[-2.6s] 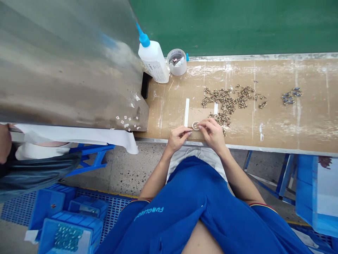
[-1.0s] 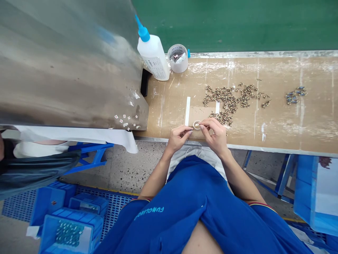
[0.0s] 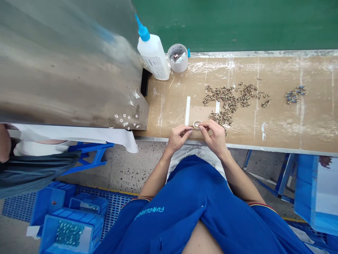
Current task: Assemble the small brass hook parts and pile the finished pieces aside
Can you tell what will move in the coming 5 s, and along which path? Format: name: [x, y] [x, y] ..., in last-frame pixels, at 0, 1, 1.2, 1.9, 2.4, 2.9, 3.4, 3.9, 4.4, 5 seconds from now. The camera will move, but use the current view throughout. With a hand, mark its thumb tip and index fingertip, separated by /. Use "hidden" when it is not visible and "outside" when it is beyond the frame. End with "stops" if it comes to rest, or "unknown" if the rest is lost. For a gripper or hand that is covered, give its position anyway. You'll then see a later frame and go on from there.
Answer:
small blue insert piece: [191, 130] [191, 130] [192, 130] [192, 130] [193, 131] [192, 132] [191, 132] [204, 135] [214, 127] [219, 127]
small brass hook: hidden hidden hidden hidden hidden hidden [236, 108] [226, 118] [218, 123] [223, 123]
left hand: [193, 131]/[193, 131] [193, 131]/[194, 131] [193, 130]/[193, 131] [193, 131]/[194, 131] [193, 132]/[196, 132] [192, 132]/[196, 132] [192, 132]/[193, 132] [204, 136]/[203, 140] [212, 128]/[209, 134] [223, 128]/[213, 131]
right hand: [200, 126]/[196, 128] [200, 127]/[196, 129] [204, 125]/[200, 127] [203, 123]/[200, 125] [202, 123]/[199, 125] [222, 119]/[220, 113] [236, 109]/[234, 108] [226, 119]/[225, 118] [218, 124]/[216, 122] [225, 126]/[222, 128]

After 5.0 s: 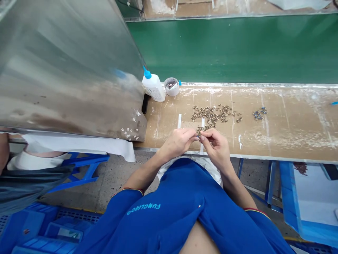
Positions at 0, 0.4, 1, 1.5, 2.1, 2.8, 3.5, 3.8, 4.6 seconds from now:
small blue insert piece: [198, 137] [198, 142] [207, 133] [211, 135] [223, 133] [215, 138] [210, 134] [209, 136] [225, 140]
small brass hook: [200, 134] [200, 141] [210, 131] [215, 134] [226, 132] [218, 136] [214, 132] [213, 135] [226, 139]
left hand: [200, 137]/[195, 140] [199, 140]/[191, 147] [208, 134]/[206, 136] [211, 133]/[208, 140] [224, 134]/[221, 136] [217, 136]/[209, 143] [210, 132]/[210, 138] [209, 134]/[208, 141] [221, 138]/[220, 148]
right hand: [201, 136]/[199, 137] [202, 141]/[201, 148] [211, 134]/[209, 134] [217, 135]/[216, 140] [228, 133]/[225, 134] [217, 136]/[217, 140] [217, 132]/[211, 133] [216, 134]/[209, 136] [229, 140]/[225, 147]

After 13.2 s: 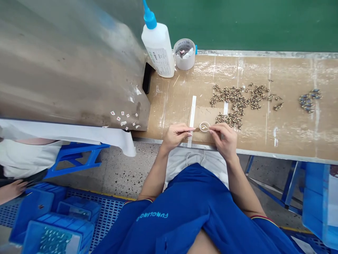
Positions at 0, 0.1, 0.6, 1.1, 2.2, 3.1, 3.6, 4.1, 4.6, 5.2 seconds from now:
thin glue applicator pick: [206, 128] [205, 127] [205, 126] [202, 132] [200, 132] [205, 126] stops
small blue insert piece: [193, 131] [193, 132] [195, 134] [197, 135] [197, 135] [194, 131] [193, 131] [195, 134] [195, 136] [215, 146]
small brass hook: hidden hidden hidden hidden hidden hidden hidden [254, 100] [260, 111] [219, 144]
left hand: [194, 133]/[196, 130] [195, 133]/[196, 130] [196, 137]/[198, 134] [198, 137]/[200, 135] [198, 136]/[199, 136] [192, 132]/[198, 130] [191, 132]/[197, 130] [192, 135]/[199, 134] [197, 136]/[198, 136] [216, 147]/[214, 150]
right hand: [211, 129]/[208, 129] [210, 129]/[207, 129] [207, 124]/[204, 128] [207, 129]/[202, 132] [201, 131]/[197, 134] [254, 110]/[250, 110] [250, 105]/[251, 107] [255, 101]/[255, 103] [260, 110]/[256, 111] [220, 145]/[218, 143]

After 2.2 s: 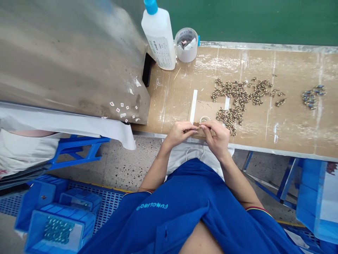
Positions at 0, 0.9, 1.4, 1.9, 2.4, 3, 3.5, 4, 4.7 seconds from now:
thin glue applicator pick: [200, 127] [205, 121] stops
small blue insert piece: [197, 130] [194, 125] [193, 125] [194, 128] [195, 130] [215, 140] [214, 140] [212, 143] [210, 141]
small brass hook: hidden hidden hidden [256, 95] [262, 106] [218, 138] [218, 139] [215, 142] [214, 140]
left hand: [197, 131]/[199, 131] [192, 127]/[198, 124] [191, 126]/[197, 124] [192, 129]/[199, 128] [197, 130]/[198, 130] [215, 141]/[214, 144] [213, 140]/[209, 144] [212, 142]/[208, 149] [211, 142]/[208, 146]
right hand: [201, 125]/[197, 128] [256, 105]/[252, 105] [251, 101]/[252, 103] [256, 96]/[257, 99] [261, 106]/[258, 106] [219, 139]/[218, 138] [218, 141]/[217, 145] [217, 145]/[216, 148] [214, 144]/[213, 146]

